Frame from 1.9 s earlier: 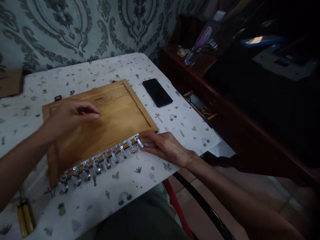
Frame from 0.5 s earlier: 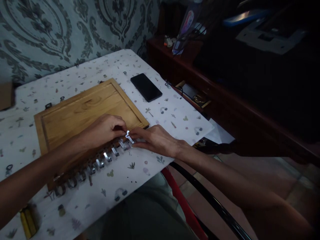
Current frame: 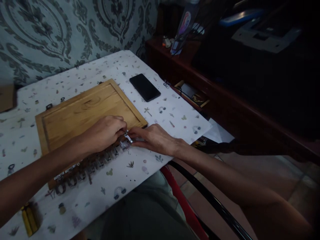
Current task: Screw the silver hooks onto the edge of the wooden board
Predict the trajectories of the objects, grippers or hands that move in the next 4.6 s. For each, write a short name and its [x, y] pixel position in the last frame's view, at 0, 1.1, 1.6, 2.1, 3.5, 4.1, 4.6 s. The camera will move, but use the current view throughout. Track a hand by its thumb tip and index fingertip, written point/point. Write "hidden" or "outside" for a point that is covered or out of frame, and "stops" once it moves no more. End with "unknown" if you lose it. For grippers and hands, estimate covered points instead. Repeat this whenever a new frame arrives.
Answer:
yellow and black screwdriver: [29, 219] [29, 219] [29, 219] [29, 219] hidden [136, 111] [131, 112]
left hand: [121, 130]/[122, 136] [114, 132]/[121, 133] [112, 137]/[124, 139] [115, 138]/[120, 143] [112, 136]/[119, 140] [114, 136]/[119, 142] [111, 140]/[118, 146]

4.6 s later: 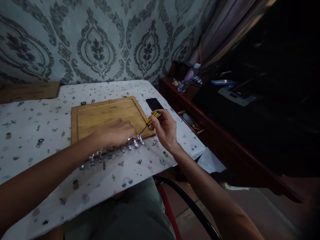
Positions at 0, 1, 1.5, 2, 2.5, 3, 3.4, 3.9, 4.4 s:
yellow and black screwdriver: [151, 119] [144, 122] stops
right hand: [150, 115]/[152, 116] [138, 119]/[141, 115] [143, 113]/[138, 107] [142, 113]/[138, 107] [141, 115]/[141, 108] [139, 115]/[141, 110] [136, 117]/[142, 112] [138, 119]/[135, 110] [135, 121]/[139, 113]

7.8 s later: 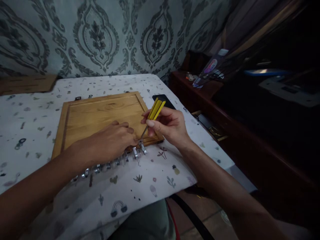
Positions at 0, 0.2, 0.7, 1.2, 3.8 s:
yellow and black screwdriver: [154, 113] [154, 115] [152, 117] [153, 121] hidden
right hand: [144, 124]/[143, 119] [146, 123]/[145, 118] [144, 126]/[143, 120] [142, 133]/[145, 124] unknown

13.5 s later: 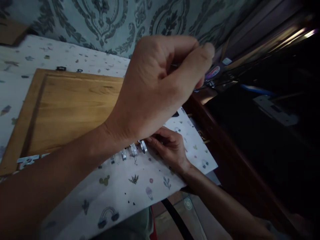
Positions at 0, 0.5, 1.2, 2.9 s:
right hand: [145, 137]/[142, 135] [145, 139]/[143, 140] [146, 141]/[141, 141] [146, 155]/[136, 152]

